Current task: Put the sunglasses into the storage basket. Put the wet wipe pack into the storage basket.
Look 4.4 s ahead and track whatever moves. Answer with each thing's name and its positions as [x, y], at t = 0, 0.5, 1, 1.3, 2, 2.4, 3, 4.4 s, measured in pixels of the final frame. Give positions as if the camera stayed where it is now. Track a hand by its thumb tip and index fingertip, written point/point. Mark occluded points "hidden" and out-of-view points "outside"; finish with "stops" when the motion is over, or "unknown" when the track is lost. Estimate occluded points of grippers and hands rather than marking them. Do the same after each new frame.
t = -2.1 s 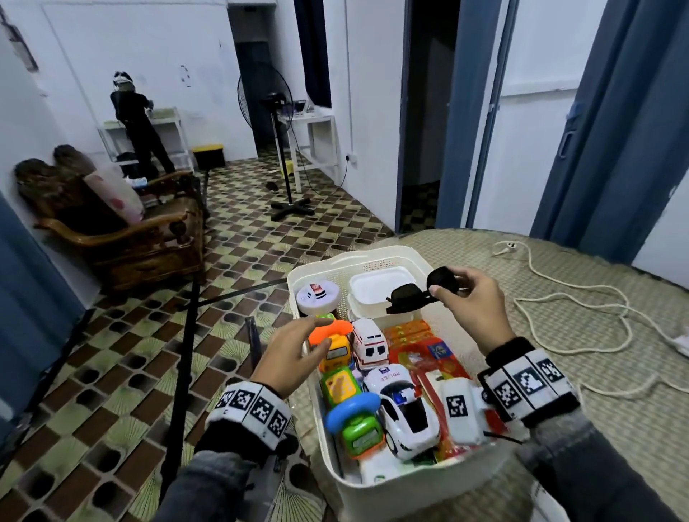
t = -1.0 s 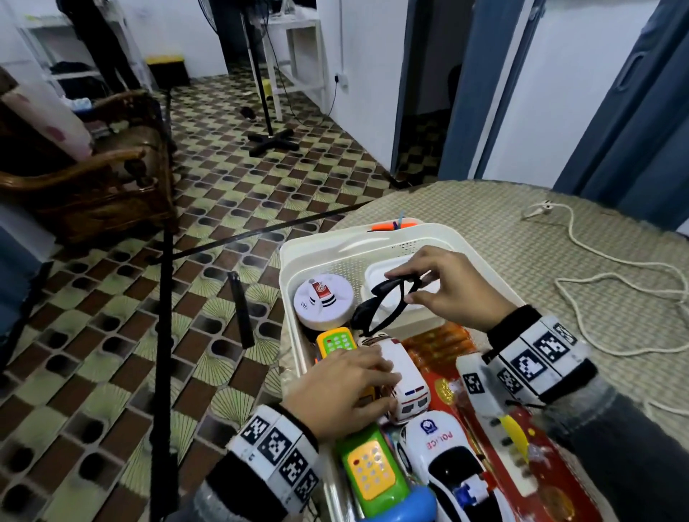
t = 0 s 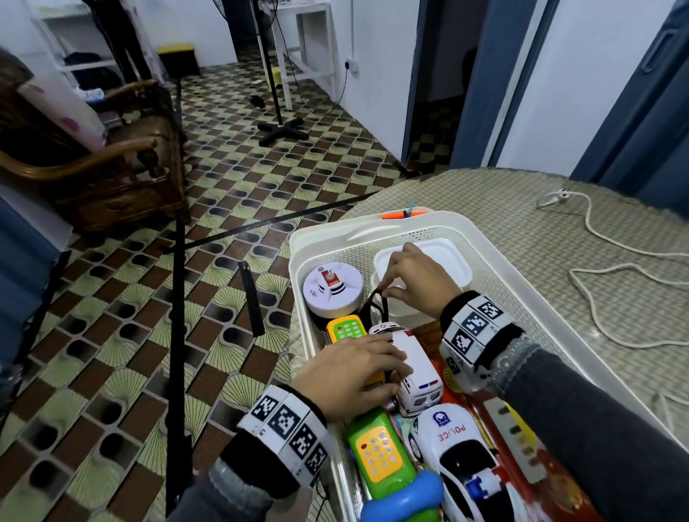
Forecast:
left hand: [399, 382]/[415, 364] [400, 380]/[413, 362] [420, 356]/[425, 326] [606, 417]/[609, 367] outside outside outside outside
right hand: [381, 294]/[375, 287] [402, 295]/[386, 282] [493, 310]/[481, 287] outside/[674, 365] outside outside outside outside

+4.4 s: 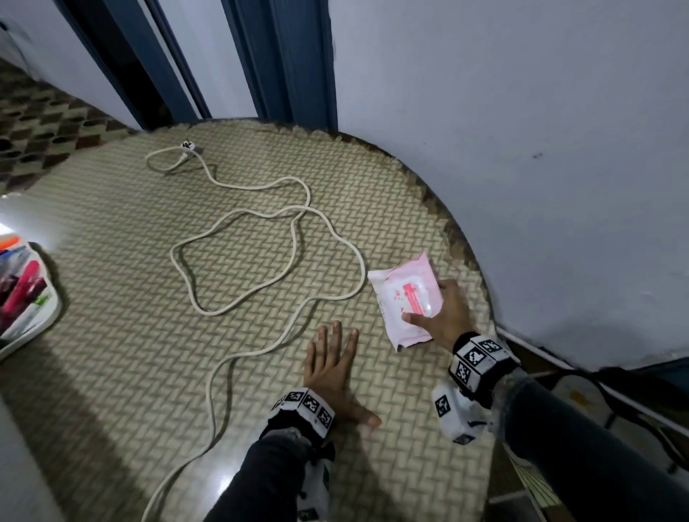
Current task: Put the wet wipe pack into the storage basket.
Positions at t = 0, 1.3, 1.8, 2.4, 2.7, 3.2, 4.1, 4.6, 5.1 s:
pink wet wipe pack: [408, 300] outside hidden hidden hidden hidden outside outside outside
left hand: [385, 422]/[355, 327] outside unknown
right hand: [405, 321]/[433, 291] outside unknown

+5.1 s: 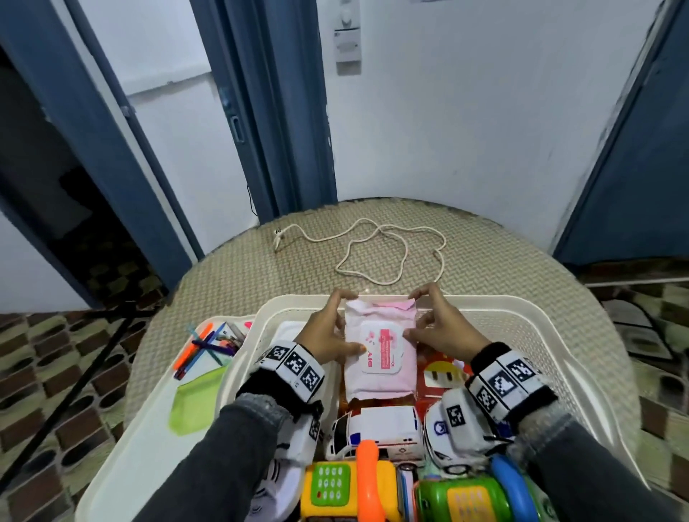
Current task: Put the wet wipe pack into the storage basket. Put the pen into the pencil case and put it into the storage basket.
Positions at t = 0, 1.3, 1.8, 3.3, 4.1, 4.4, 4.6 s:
pink wet wipe pack: [380, 349] [372, 374] [354, 360] stops
green mesh pencil case: [197, 400] [197, 400] [197, 400] [227, 396] [211, 385] stops
left hand: [360, 350]/[356, 302] [363, 344]/[362, 325] [241, 304]/[243, 289] [164, 404]/[167, 386] [159, 366]/[173, 344] [164, 369]/[171, 345] [160, 359]/[157, 348]
right hand: [408, 333]/[412, 302] [382, 340]/[374, 327] [282, 304]/[274, 293] [211, 381]/[225, 362] [211, 379]/[218, 382] [194, 408]/[184, 383] [202, 402]/[213, 373]

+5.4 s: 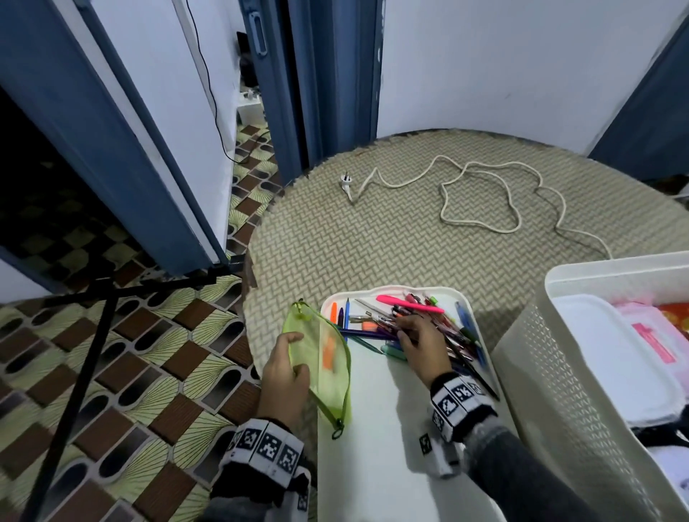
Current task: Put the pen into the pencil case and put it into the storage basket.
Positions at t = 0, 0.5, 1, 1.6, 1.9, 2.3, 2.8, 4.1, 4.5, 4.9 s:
green mesh pencil case: [320, 364] [309, 363] [319, 362] [344, 345] [353, 344] [353, 347] [298, 347] [281, 364] [295, 350] [310, 348]
purple and black pens: [368, 334] [362, 334] [353, 331] [357, 289] [387, 310] [358, 348] [296, 355] [274, 368] [287, 349] [301, 348]
orange and teal pens: [332, 328] [332, 328] [332, 328] [332, 328] [332, 328] [332, 328] [332, 328] [326, 328] [292, 313] [310, 300]
left hand: [299, 369]/[305, 340] [291, 370]/[297, 339] [297, 366]/[302, 332] [320, 349]/[318, 306] [335, 346]/[328, 301] [338, 347]/[326, 302] [280, 356]/[269, 310] [262, 373]/[246, 329] [276, 356]/[262, 308] [293, 353]/[276, 303]
right hand: [401, 335]/[398, 324] [394, 321]/[390, 317] [363, 339]/[351, 334] [355, 282]/[359, 277] [380, 284]/[369, 269] [344, 328]/[347, 289] [365, 304]/[356, 299] [323, 318]/[326, 319] [296, 308]/[293, 303] [302, 298]/[301, 290]

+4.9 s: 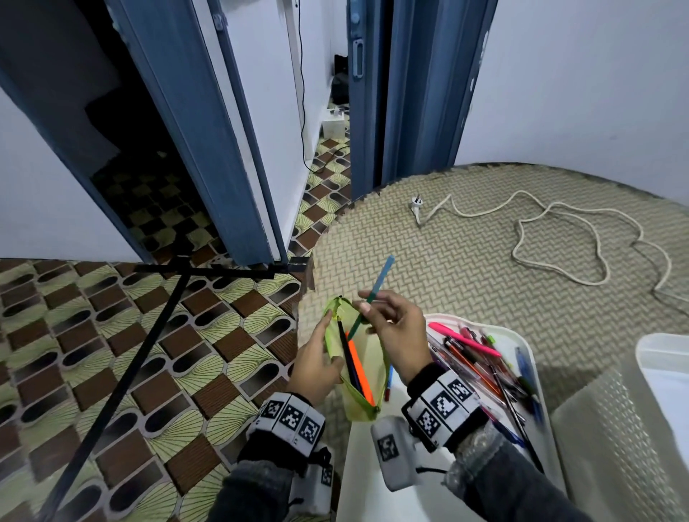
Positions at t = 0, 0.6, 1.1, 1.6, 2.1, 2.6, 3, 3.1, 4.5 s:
green mesh pencil case: [355, 360] [339, 358] [327, 363] [327, 364] [324, 361] [369, 348] [408, 360] [414, 363] [401, 403]
purple and black pens: [348, 357] [333, 368] [320, 369] [320, 370] [316, 369] [364, 353] hidden hidden hidden
orange and teal pens: [366, 312] [336, 359] [322, 364] [322, 365] [318, 363] [369, 350] hidden hidden [400, 416]
thin blue and dark pens: [389, 383] [389, 383] [380, 342] [373, 336] [369, 326] [394, 328] [465, 378] [464, 386] [437, 425]
dark red and purple pens: [469, 391] [469, 391] [469, 391] [469, 391] [469, 391] hidden hidden hidden [497, 400]
left hand: [340, 360]/[332, 309] [323, 360]/[315, 313] [307, 365]/[304, 319] [307, 366]/[303, 322] [300, 368]/[299, 321] [354, 347]/[351, 297] [392, 356]/[394, 299] [399, 358]/[401, 301] [380, 398]/[383, 348]
right hand: [359, 309]/[359, 300] [395, 348]/[396, 345] [381, 360]/[394, 349] [380, 352]/[392, 345] [373, 341]/[383, 333] [385, 334]/[392, 321] [412, 365]/[411, 351] [415, 378]/[413, 364] [498, 430]/[503, 416]

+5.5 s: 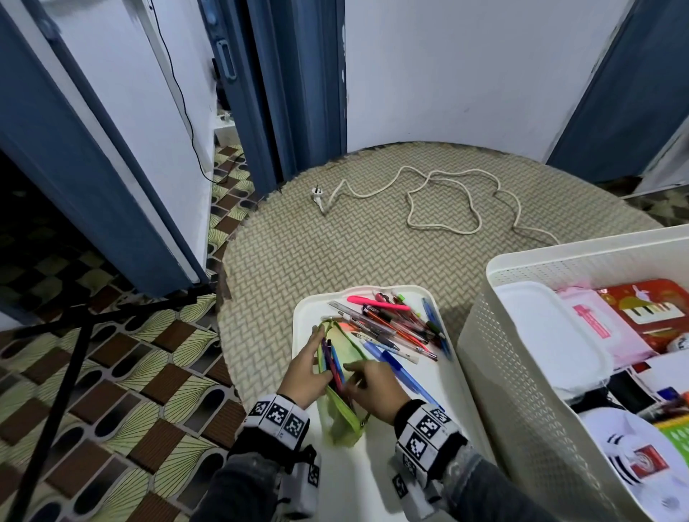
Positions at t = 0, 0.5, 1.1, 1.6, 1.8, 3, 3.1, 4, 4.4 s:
green mesh pencil case: [341, 383] [335, 378] [329, 381] [326, 385] [326, 383] [326, 373] [330, 372] [317, 354] [321, 348]
thin blue and dark pens: [336, 364] [336, 374] [334, 377] [332, 377] [330, 377] hidden hidden hidden hidden
dark red and purple pens: [334, 368] [327, 373] [321, 375] [324, 381] [319, 377] [314, 361] [315, 359] [307, 338] [310, 332]
blue and mint-capped markers: [379, 353] [387, 368] [375, 351] [331, 357] [331, 326] [315, 362] [316, 360] [309, 326] [310, 317]
translucent blue pen: [415, 384] [415, 384] [415, 384] [415, 384] [408, 375] [366, 317] [346, 314] [318, 348] [320, 341]
left hand: [327, 372]/[323, 325] [311, 378]/[310, 330] [306, 386]/[302, 343] [311, 390]/[306, 336] [310, 391]/[302, 341] [315, 374]/[300, 330] [313, 371]/[302, 327] [303, 353]/[291, 312] [306, 349]/[295, 308]
right hand: [346, 382]/[340, 370] [410, 375]/[408, 361] [378, 361]/[375, 357] [333, 361]/[334, 359] [336, 333]/[332, 330] [365, 327]/[380, 291] [345, 325]/[359, 277] [362, 326]/[363, 321] [362, 313]/[361, 303]

